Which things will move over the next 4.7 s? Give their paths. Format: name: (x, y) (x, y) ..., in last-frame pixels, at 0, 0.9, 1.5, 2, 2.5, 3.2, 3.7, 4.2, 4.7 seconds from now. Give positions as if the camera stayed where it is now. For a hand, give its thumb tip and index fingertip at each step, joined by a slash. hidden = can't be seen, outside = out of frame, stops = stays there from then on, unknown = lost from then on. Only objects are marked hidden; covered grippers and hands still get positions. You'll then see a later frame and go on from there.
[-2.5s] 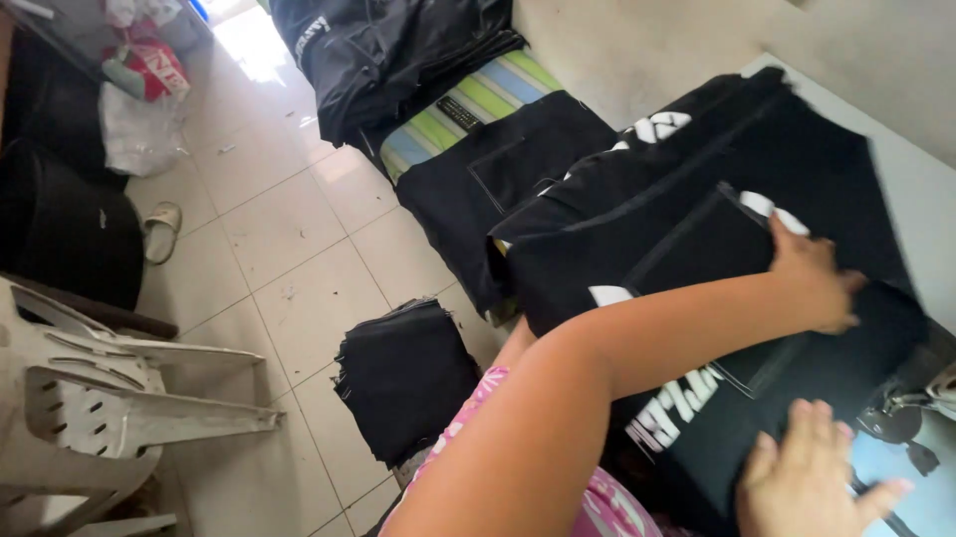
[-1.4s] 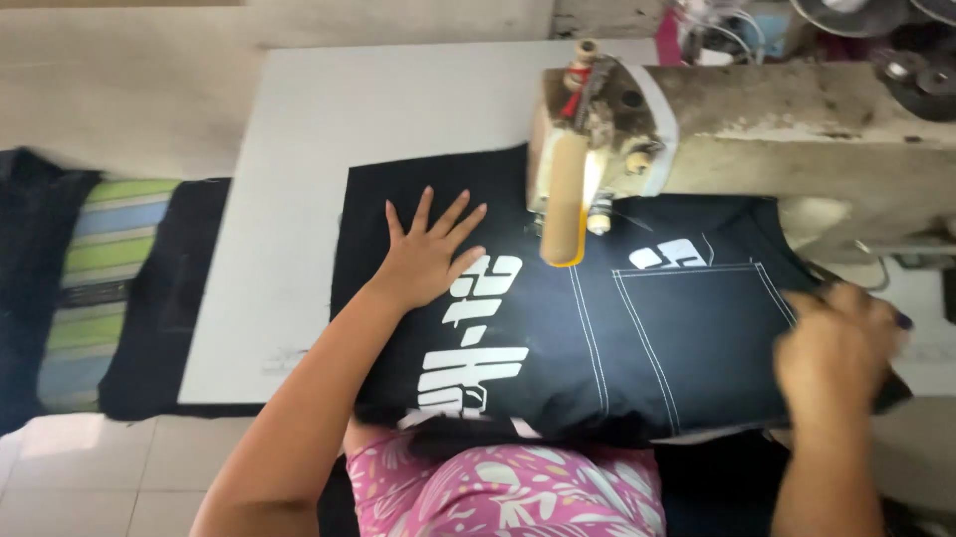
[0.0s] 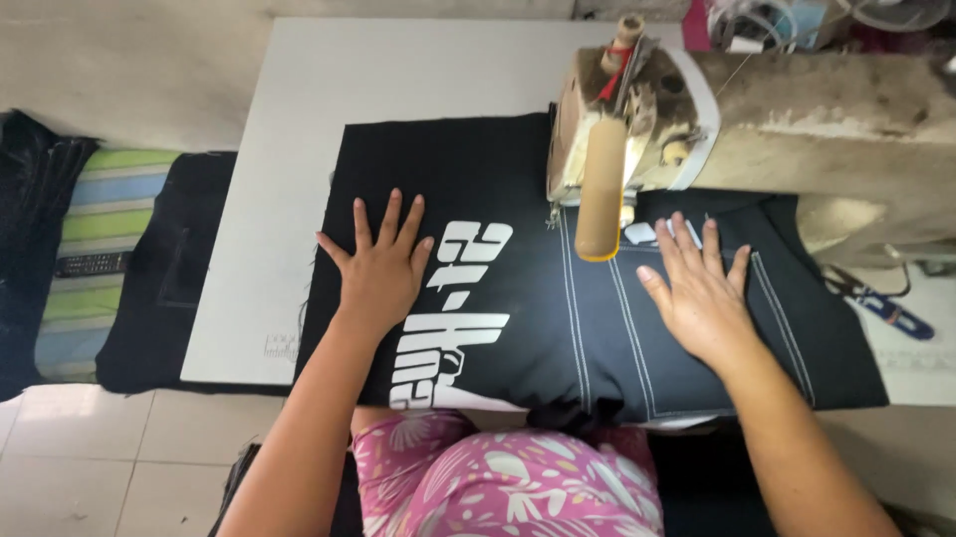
black pocket piece with stitched hem: outside outside (281, 535) (280, 527) outside (420, 319) (416, 285) (418, 274) (414, 268)
left hand: (427, 240)/(420, 201) (408, 279)/(400, 236) (256, 511)/(234, 493) (217, 481)/(219, 485) outside (455, 226)/(454, 216) (360, 377)/(364, 358) (353, 369)/(352, 360) (349, 353)/(343, 356)
right hand: (642, 271)/(659, 230) (659, 308)/(672, 259) unknown

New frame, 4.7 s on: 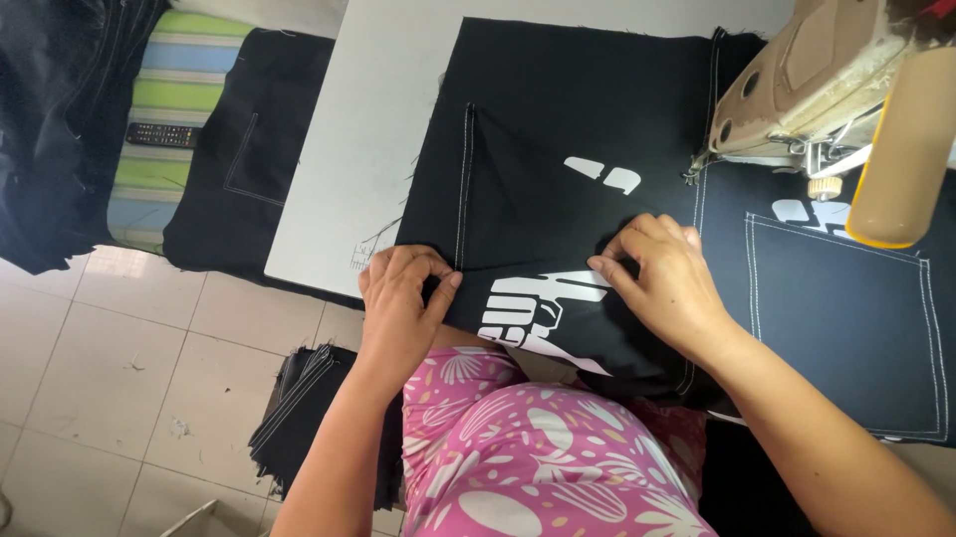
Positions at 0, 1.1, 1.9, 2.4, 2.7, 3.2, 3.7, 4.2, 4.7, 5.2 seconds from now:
black pocket piece with stitched hem: (545, 201) (532, 275) (574, 292) (573, 289) (572, 284) stops
left hand: (460, 279)/(451, 281) (474, 168)/(470, 186) (640, 206)/(638, 211) (645, 206)/(640, 206) (642, 204)/(637, 205) (640, 205)/(633, 207) stops
right hand: (596, 261)/(610, 267) (525, 330)/(540, 284) (634, 328)/(630, 281) (636, 323)/(632, 279) (637, 323)/(631, 276) stops

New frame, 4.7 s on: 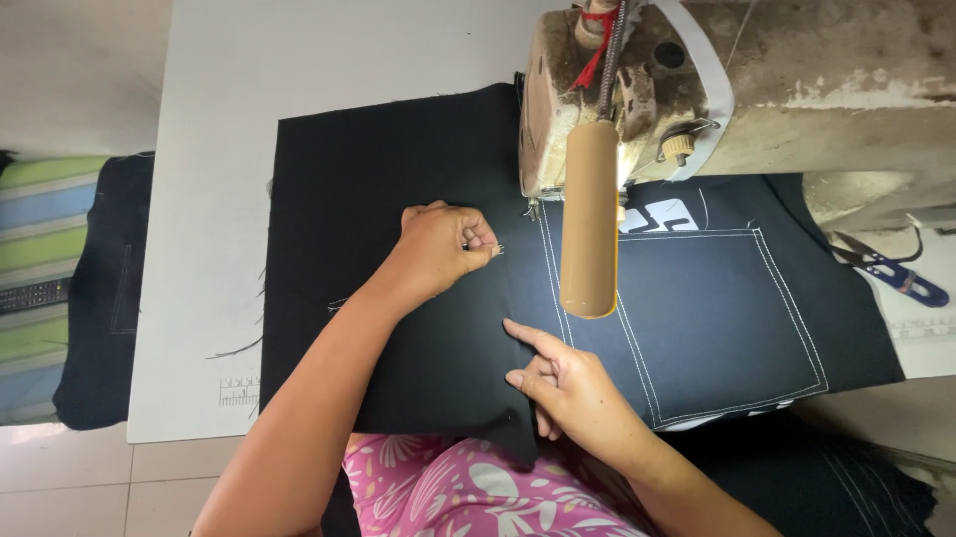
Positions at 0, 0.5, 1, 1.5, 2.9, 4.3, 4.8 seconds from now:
black pocket piece with stitched hem: (442, 358) (441, 358) (444, 359) (441, 369) (427, 362) (420, 355) (418, 357)
left hand: (495, 252)/(491, 256) (495, 252)/(490, 257) (498, 253)/(493, 239) (508, 329)/(505, 274) (372, 292)/(362, 293) (374, 292)/(351, 298) (348, 293)/(353, 283)
right hand: (513, 375)/(503, 323) (515, 374)/(503, 324) (513, 375)/(505, 324) (597, 290)/(596, 250) (513, 313)/(499, 273) (508, 309)/(495, 261) (508, 307)/(494, 262)

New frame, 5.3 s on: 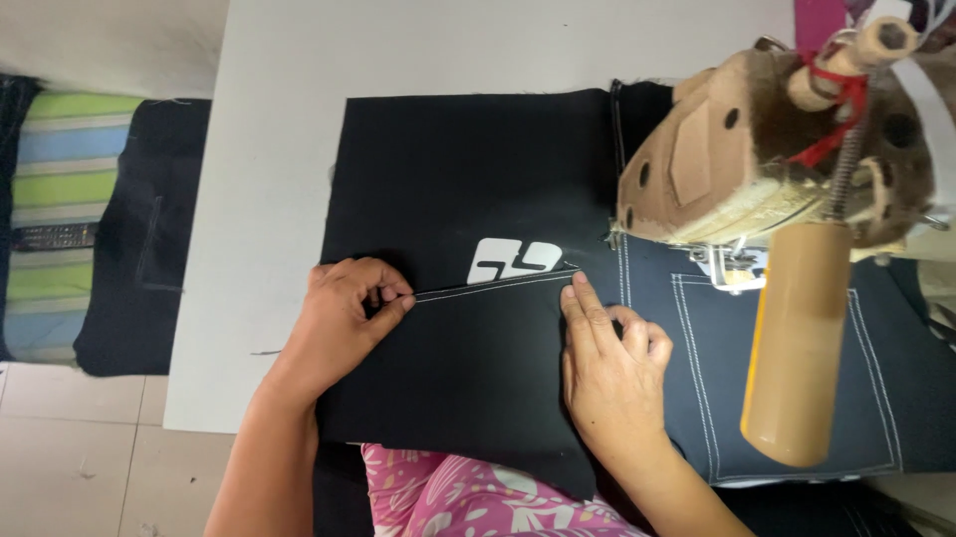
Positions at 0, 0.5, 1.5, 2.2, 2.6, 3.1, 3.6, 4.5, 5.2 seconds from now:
black shorts panel with white lettering: (623, 286) (623, 286) (623, 286) (621, 301) (628, 313) (617, 306) (626, 319) (625, 312) (628, 298)
black pocket piece with stitched hem: (475, 380) (476, 376) (479, 377) (494, 393) (493, 397) (491, 394) (492, 395) (491, 401) (507, 386)
left hand: (408, 303)/(404, 306) (407, 306)/(405, 305) (431, 311)/(470, 281) (580, 379)/(579, 311) (590, 393)/(580, 313) (590, 394)/(582, 312) (587, 391)/(579, 312) (585, 392)/(581, 314) (598, 377)/(595, 300)
right hand: (576, 341)/(569, 292) (582, 336)/(573, 291) (576, 333)/(567, 289) (694, 328)/(689, 275) (610, 337)/(590, 290) (712, 281)/(705, 247) (607, 328)/(583, 295) (601, 345)/(585, 300) (704, 309)/(695, 266)

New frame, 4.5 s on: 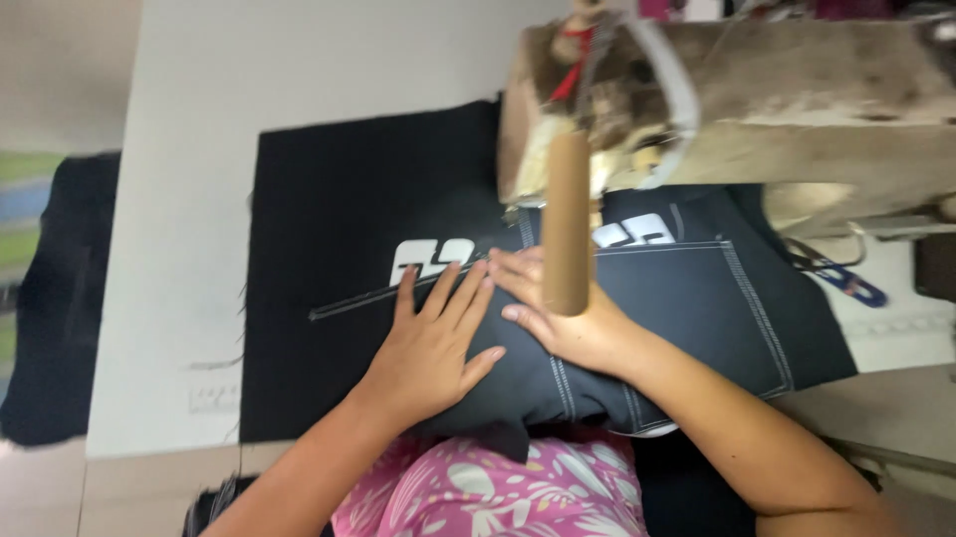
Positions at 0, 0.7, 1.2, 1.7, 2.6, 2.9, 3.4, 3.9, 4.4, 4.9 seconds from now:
black shorts panel with white lettering: (541, 283) (546, 274) (564, 272) (556, 268) (557, 273) (565, 277) (560, 275) (562, 284) (561, 280) (561, 255)
black pocket piece with stitched hem: (418, 373) (433, 358) (453, 343) (451, 344) (453, 340) (453, 337) (453, 334) (450, 333) (447, 333) (444, 339)
left hand: (502, 351)/(490, 283) (513, 337)/(503, 269) (524, 305)/(511, 240) (522, 305)/(510, 242) (522, 305)/(511, 241) (522, 302)/(511, 239) (522, 299)/(511, 233) (517, 299)/(510, 232) (523, 300)/(513, 232) (280, 224)/(286, 214)
right hand: (508, 306)/(490, 268) (602, 267)/(592, 233) (608, 237)/(605, 210) (526, 219)/(542, 223) (536, 222)/(541, 201) (536, 229)/(543, 202) (857, 293)/(848, 294) (854, 290)/(850, 300) (816, 304)/(829, 259) (498, 421)/(485, 383)

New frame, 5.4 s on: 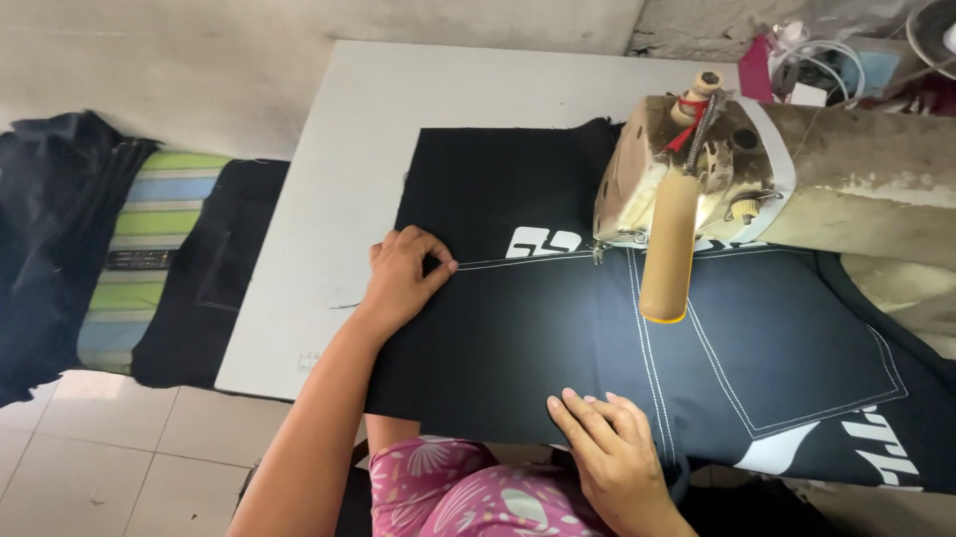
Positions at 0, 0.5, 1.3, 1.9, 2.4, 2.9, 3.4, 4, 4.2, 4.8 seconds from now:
black shorts panel with white lettering: (635, 298) (637, 298) (636, 298) (636, 298) (634, 300) (638, 321) (634, 316) (635, 328) stops
left hand: (452, 265)/(449, 264) (452, 256)/(447, 261) (447, 256)/(449, 260) (449, 254)/(448, 255) (448, 254)/(464, 258) (575, 344)/(586, 296) (593, 378)/(591, 301) (589, 379)/(586, 301) (587, 382)/(583, 310) (589, 372)/(583, 304)
right hand: (577, 428)/(554, 402) (569, 423)/(545, 399) (565, 422)/(544, 402) (555, 420)/(540, 404) (547, 423)/(536, 395) (585, 433)/(582, 416) (582, 443)/(577, 431) outside (855, 336)/(908, 339) (679, 361)/(682, 338)

